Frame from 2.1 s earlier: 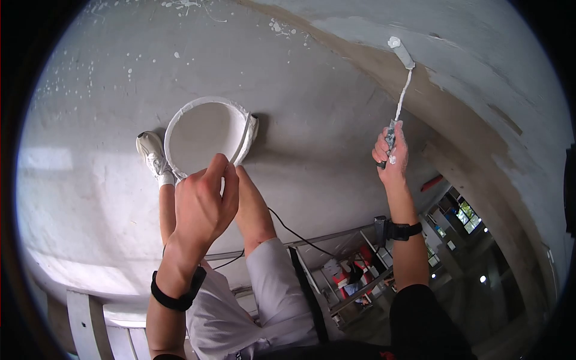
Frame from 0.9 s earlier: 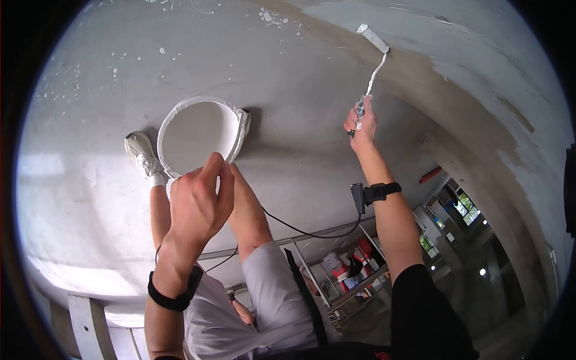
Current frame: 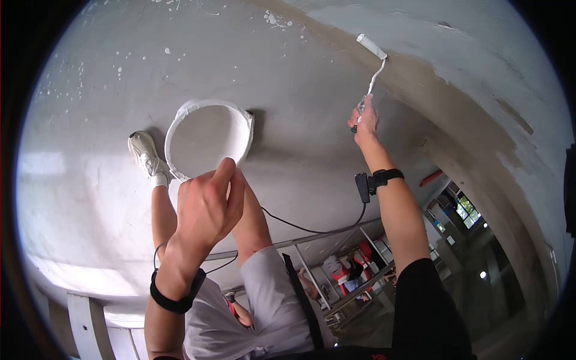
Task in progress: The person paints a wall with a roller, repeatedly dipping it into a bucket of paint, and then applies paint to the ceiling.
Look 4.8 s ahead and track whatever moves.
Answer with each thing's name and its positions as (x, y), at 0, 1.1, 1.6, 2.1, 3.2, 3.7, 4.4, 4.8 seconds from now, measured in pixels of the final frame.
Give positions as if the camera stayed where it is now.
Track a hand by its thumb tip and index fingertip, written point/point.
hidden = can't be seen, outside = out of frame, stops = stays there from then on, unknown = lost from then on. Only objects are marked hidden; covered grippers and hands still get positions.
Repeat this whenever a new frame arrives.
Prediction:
white paint bucket: (209, 139) (219, 194) (284, 213) (329, 226) (316, 216) (329, 213) (337, 223) (327, 228)
small paint roller: (373, 79) (406, 95) (466, 136) (451, 120) (503, 167) (359, 199) (328, 197) (321, 204)
left hand: (236, 173)/(226, 180) (238, 231)/(229, 243) (284, 240)/(276, 251) (322, 252)/(313, 257) (318, 239)/(308, 247) (333, 233)/(315, 235) (344, 249)/(333, 246) (345, 259)/(333, 257)
right hand: (373, 94)/(363, 108) (399, 110)/(385, 125) (441, 159)/(424, 165) (433, 142)/(415, 152) (480, 189)/(460, 190) (375, 237)/(370, 237) (341, 231)/(343, 208) (332, 231)/(336, 208)

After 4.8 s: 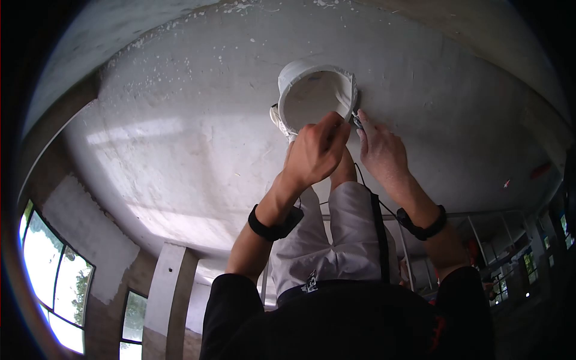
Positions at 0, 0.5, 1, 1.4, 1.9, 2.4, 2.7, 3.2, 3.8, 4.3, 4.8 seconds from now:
white paint bucket: (316, 95) (310, 103) (317, 101) (323, 103) (323, 102) (312, 96) (304, 93) (306, 94) (303, 80) (302, 83) (295, 86)
small paint roller: (346, 105) (338, 112) (340, 107) (340, 111) (343, 108) (334, 105) (325, 106) (342, 109) (378, 93) (470, 28) (497, 35)
left hand: (345, 131)/(339, 133) (338, 130)/(332, 132) (338, 124)/(334, 128) (338, 121)/(334, 126) (341, 124)/(337, 127) (336, 122)/(334, 125) (326, 115)/(324, 120) (312, 104)/(312, 110) (297, 83)/(300, 93) (293, 88)/(297, 100) (287, 92)/(290, 103)
right hand: (363, 133)/(363, 111) (356, 138)/(356, 118) (359, 137)/(361, 119) (357, 139)/(362, 123) (360, 140)/(364, 122) (346, 132)/(353, 116) (338, 130)/(341, 116) (372, 148)/(372, 125) (406, 146)/(408, 125) (464, 86)/(472, 71) (474, 78)/(482, 69)

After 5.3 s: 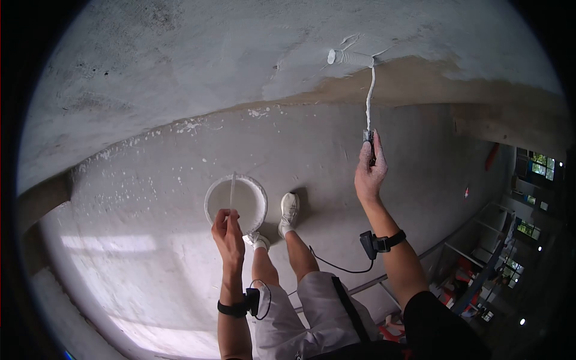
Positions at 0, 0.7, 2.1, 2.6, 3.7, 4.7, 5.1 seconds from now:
small paint roller: (370, 94) (377, 90) (398, 88) (322, 113) (412, 76) (318, 103) (349, 90)
right hand: (367, 146)/(373, 134) (372, 145)/(380, 130) (394, 148)/(389, 139) (327, 143)/(326, 154) (415, 137)/(403, 134) (326, 124)/(326, 138) (358, 125)/(352, 132)

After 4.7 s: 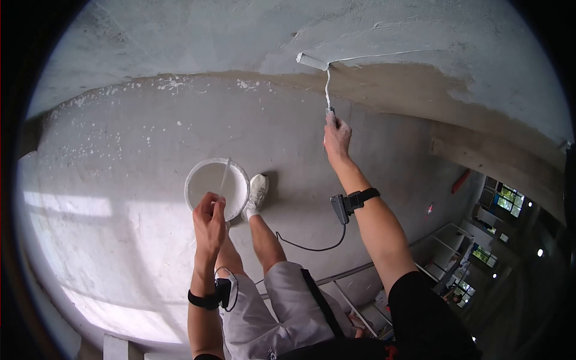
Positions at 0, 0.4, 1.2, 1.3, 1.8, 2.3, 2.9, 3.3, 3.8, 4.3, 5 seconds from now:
white paint bucket: (217, 188) (218, 186) (215, 189) (216, 190) (213, 191) (202, 197) (192, 233) (200, 228) (238, 213) (229, 223) (229, 218)
small paint roller: (328, 90) (373, 87) (417, 82) (400, 82) (317, 86) (342, 86) (408, 118) (342, 95) (401, 95) (460, 110) (344, 94)
left hand: (221, 198)/(222, 205) (222, 196)/(225, 203) (221, 200)/(223, 206) (221, 201)/(223, 207) (219, 203)/(220, 209) (210, 209)/(210, 215) (195, 250)/(190, 251) (198, 243)/(193, 247) (234, 237)/(228, 241) (234, 244)/(226, 247) (232, 241)/(225, 246)
right hand: (331, 114)/(326, 128) (372, 125)/(362, 130) (401, 128)/(391, 124) (382, 124)/(372, 125) (315, 109)/(313, 120) (345, 115)/(338, 125) (394, 157)/(381, 163) (339, 119)/(329, 132) (396, 134)/(383, 143) (455, 151)/(438, 153) (340, 107)/(337, 121)

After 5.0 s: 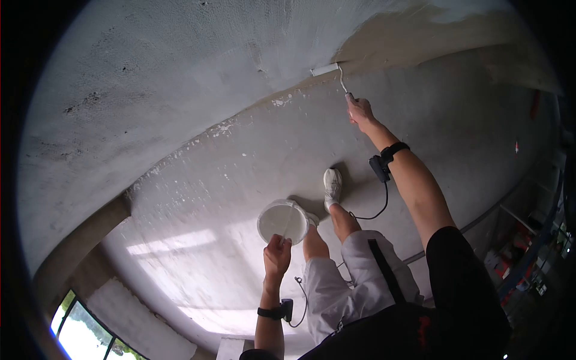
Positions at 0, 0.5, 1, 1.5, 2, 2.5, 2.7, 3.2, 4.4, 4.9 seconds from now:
white paint bucket: (283, 223) (272, 224) (266, 231) (270, 221) (280, 208) (276, 205) (278, 204) (285, 198) (295, 206) (292, 202)
small paint roller: (342, 81) (360, 71) (347, 81) (336, 92) (356, 76) (334, 87) (322, 93) (328, 89) (411, 51) (338, 88)
left hand: (287, 239)/(284, 244) (281, 238)/(277, 241) (275, 241)/(272, 247) (274, 233)/(276, 241) (294, 215)/(292, 224) (294, 214)/(291, 221) (295, 211)/(293, 219) (301, 207)/(298, 216) (313, 219)/(309, 228) (307, 212)/(304, 222)
right hand: (345, 94)/(350, 108) (377, 105)/(376, 118) (363, 105)/(362, 116) (344, 100)/(346, 109) (383, 95)/(378, 105) (352, 96)/(352, 106) (333, 98)/(335, 106) (346, 98)/(346, 108) (454, 100)/(439, 115) (353, 96)/(353, 106)

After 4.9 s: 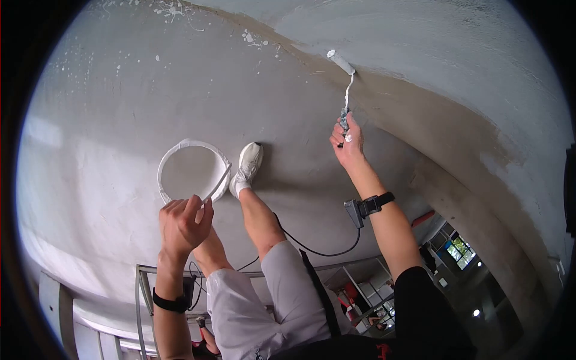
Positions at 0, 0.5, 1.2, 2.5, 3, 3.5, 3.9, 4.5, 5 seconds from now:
white paint bucket: (193, 173) (182, 166) (196, 188) (237, 217) (277, 193) (271, 187) (253, 185) (256, 182) (278, 193)
small paint roller: (347, 93) (311, 81) (404, 115) (370, 90) (442, 124) (410, 103) (413, 118) (416, 123) (492, 159)
left hand: (206, 201)/(196, 214) (194, 197)/(185, 205) (211, 224)/(199, 227) (235, 243)/(223, 246) (267, 216)/(255, 222) (269, 212)/(257, 217) (257, 209)/(244, 216) (256, 206)/(245, 212) (277, 216)/(266, 222)
right hand: (351, 113)/(340, 121) (316, 93)/(309, 99) (406, 151)/(393, 157) (358, 107)/(339, 114) (426, 167)/(404, 166) (389, 142)/(370, 145) (393, 154)/(376, 158) (397, 152)/(385, 158) (470, 180)/(457, 180)

